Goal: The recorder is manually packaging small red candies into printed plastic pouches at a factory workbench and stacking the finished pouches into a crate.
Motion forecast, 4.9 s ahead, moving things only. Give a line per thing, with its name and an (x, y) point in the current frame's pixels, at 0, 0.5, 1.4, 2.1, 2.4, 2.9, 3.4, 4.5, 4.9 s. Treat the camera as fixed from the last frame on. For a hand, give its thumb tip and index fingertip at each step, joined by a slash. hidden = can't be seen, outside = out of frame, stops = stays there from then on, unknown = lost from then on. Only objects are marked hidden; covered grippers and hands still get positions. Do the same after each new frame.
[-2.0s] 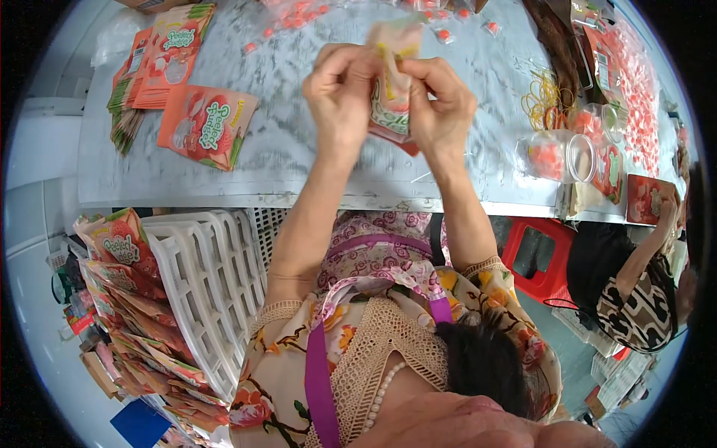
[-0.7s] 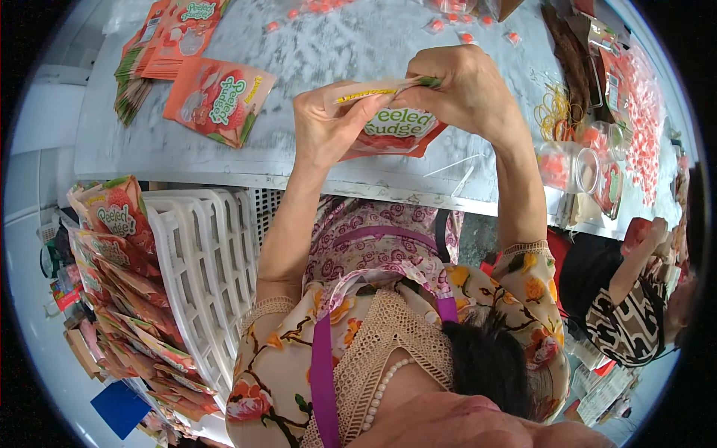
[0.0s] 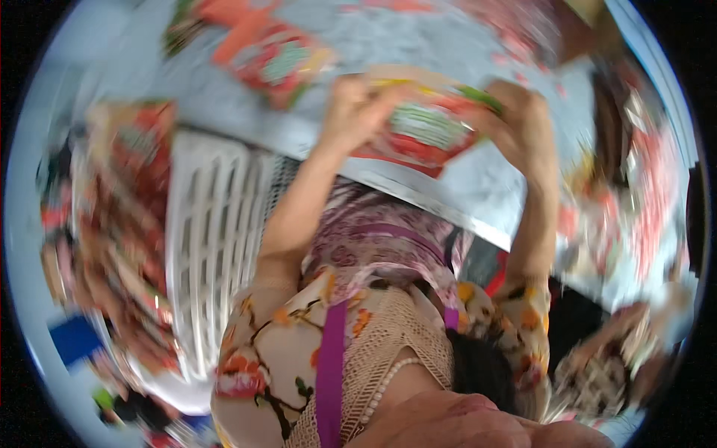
red Peeled Fudge pouch: (423, 125) (293, 48) (119, 22) (105, 93) (110, 93) hidden hidden hidden hidden
bunch of wrapped red candies: hidden hidden hidden hidden hidden hidden (436, 112) (448, 114) (453, 112)
left hand: (408, 86)/(419, 89) (281, 57)/(219, 30) (114, 126)/(118, 115) (98, 140)/(101, 124) (80, 109)/(90, 71) (388, 87)/(405, 79) (403, 81)/(412, 64) (446, 103)/(466, 85) (443, 176)/(457, 161)
right hand: (465, 112)/(477, 107) (444, 18)/(441, 12) outside (143, 92)/(144, 89) (367, 12)/(366, 7) (518, 55)/(521, 53) (496, 99)/(489, 92) (517, 153)/(521, 141) (561, 187)/(556, 178)

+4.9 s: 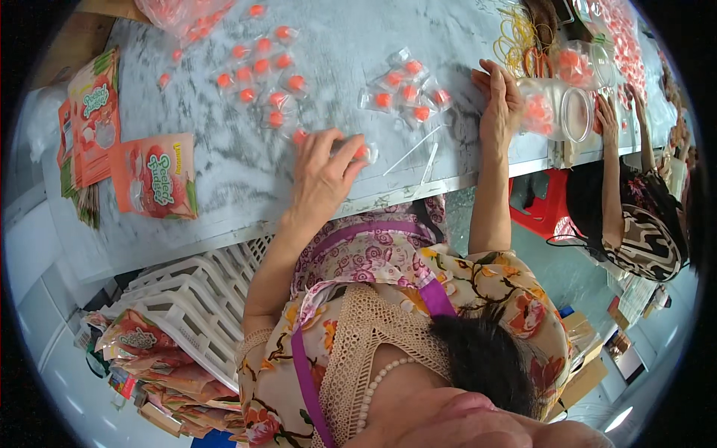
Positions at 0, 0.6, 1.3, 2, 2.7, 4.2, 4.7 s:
bunch of wrapped red candies: (319, 90) (308, 95) (309, 114) (345, 125) (328, 92) (334, 113) (342, 107)
left hand: (358, 162)/(359, 140) (270, 136)/(264, 119) (267, 127)/(266, 107) (349, 137)/(325, 101) (246, 96)/(237, 68) (248, 95)/(238, 76) (265, 87)/(251, 65)
right hand: (500, 72)/(487, 62) (447, 76)/(447, 61) (351, 105)/(318, 90) (346, 109)/(331, 91) (303, 64)/(282, 47) (303, 103)/(268, 84) (281, 55)/(263, 46)

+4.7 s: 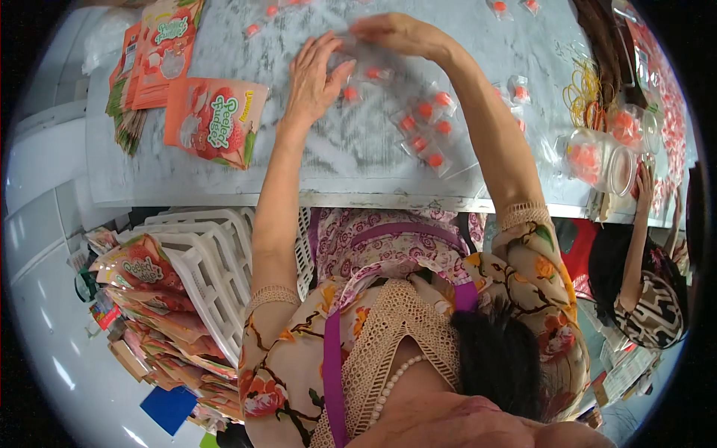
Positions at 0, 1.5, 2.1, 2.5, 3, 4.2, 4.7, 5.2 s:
red Peeled Fudge pouch: (216, 120) (216, 120) (216, 120) (213, 119) (213, 119) (273, 79) (274, 75) (263, 68)
bunch of wrapped red candies: (414, 106) (418, 104) (409, 111) (415, 108) (406, 93) (332, 116) stops
left hand: (349, 66)/(340, 42) (427, 95)/(404, 52) (399, 66)/(395, 43) (251, 117)/(227, 99) (247, 134)/(237, 129) (304, 104)/(297, 101) (305, 99)/(306, 97) (274, 80)/(277, 73)
right hand: (371, 42)/(354, 29) (408, 125)/(410, 87) (399, 123)/(397, 97) (420, 111)/(411, 96) (403, 104)/(394, 88) (338, 123)/(334, 108) (333, 120)/(335, 106) (332, 123)/(339, 108)

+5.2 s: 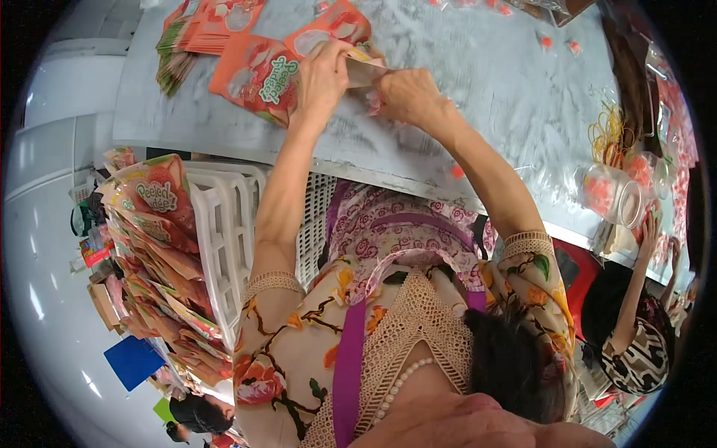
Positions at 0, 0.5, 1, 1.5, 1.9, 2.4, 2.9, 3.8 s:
red Peeled Fudge pouch: (334, 39) (334, 42) (329, 57) (354, 59) (370, 71) (370, 69) (372, 65) (377, 44)
bunch of wrapped red candies: (379, 101) (415, 77) (412, 46) (420, 62) (428, 72) (425, 67) (429, 77) hidden
left hand: (342, 52)/(347, 47) (350, 48)/(351, 40) (374, 42)/(384, 38) (400, 43)/(410, 47) (418, 52)/(423, 58) (419, 52)/(426, 57) (421, 55)/(426, 58) (432, 49)/(433, 43)
right hand: (381, 108)/(391, 96) (402, 84)/(396, 63) (399, 37)/(404, 29) (421, 62)/(420, 50) (433, 72)/(429, 58) (430, 67)/(427, 60) (437, 70)/(427, 62) (442, 53)/(435, 43)

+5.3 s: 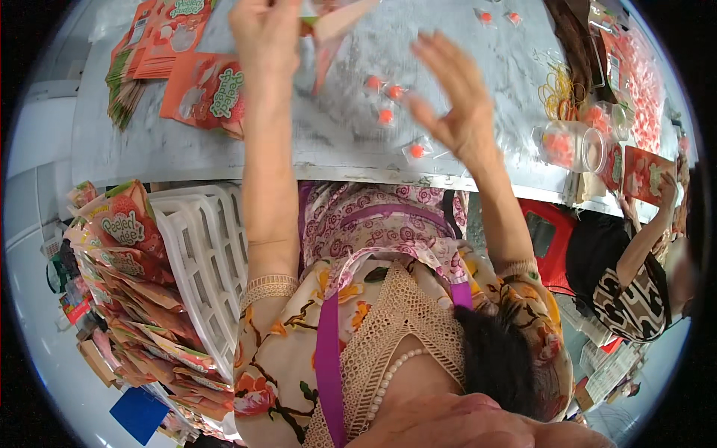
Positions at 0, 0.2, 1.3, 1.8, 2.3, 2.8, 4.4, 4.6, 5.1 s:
red Peeled Fudge pouch: (328, 31) (306, 40) (355, 34) (382, 53) (368, 71) (371, 95) outside hidden (81, 254)
left hand: outside (235, 2)/outside outside (345, 34)/(349, 35) (349, 53)/(353, 42) (362, 60)/(356, 50) unknown
right hand: (407, 95)/(415, 55) (377, 154)/(372, 98) (404, 47)/(417, 16) (418, 44)/(414, 38) (411, 43)/(410, 39) (389, 62)/(406, 51) unknown

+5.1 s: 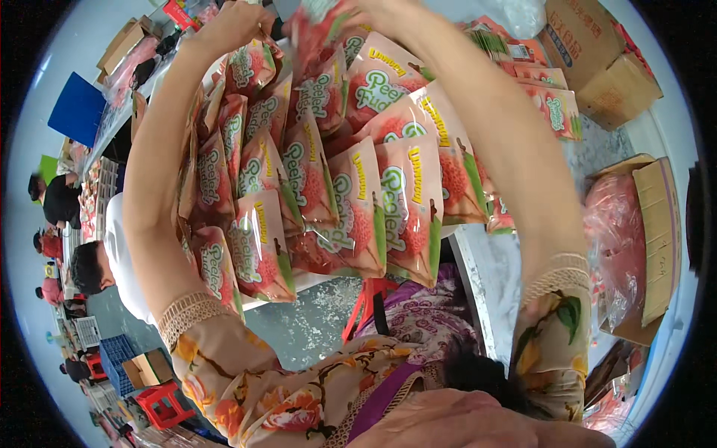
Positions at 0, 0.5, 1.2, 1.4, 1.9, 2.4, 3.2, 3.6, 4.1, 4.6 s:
red Peeled Fudge pouch: (317, 28) (399, 46) hidden hidden hidden hidden hidden hidden hidden hidden
bunch of wrapped red candies: hidden hidden hidden hidden (543, 313) (532, 321) (518, 352) (517, 353) (514, 358) (518, 359)
left hand: (253, 34)/(254, 33) outside (523, 261)/(523, 266) (551, 288)/(559, 289) (539, 260)/(554, 257) (526, 294)/(542, 293) (507, 341)/(533, 337) (497, 348)/(529, 340) (495, 354)/(529, 346) (514, 337)/(534, 328)
right hand: outside/(328, 5) (576, 240)/(576, 229) (601, 267)/(606, 263) (586, 276)/(590, 274) (575, 340)/(570, 327) (539, 327)/(548, 319) (522, 381)/(533, 371) (520, 380)/(535, 370) (514, 369)/(528, 357) (533, 396)/(540, 389)

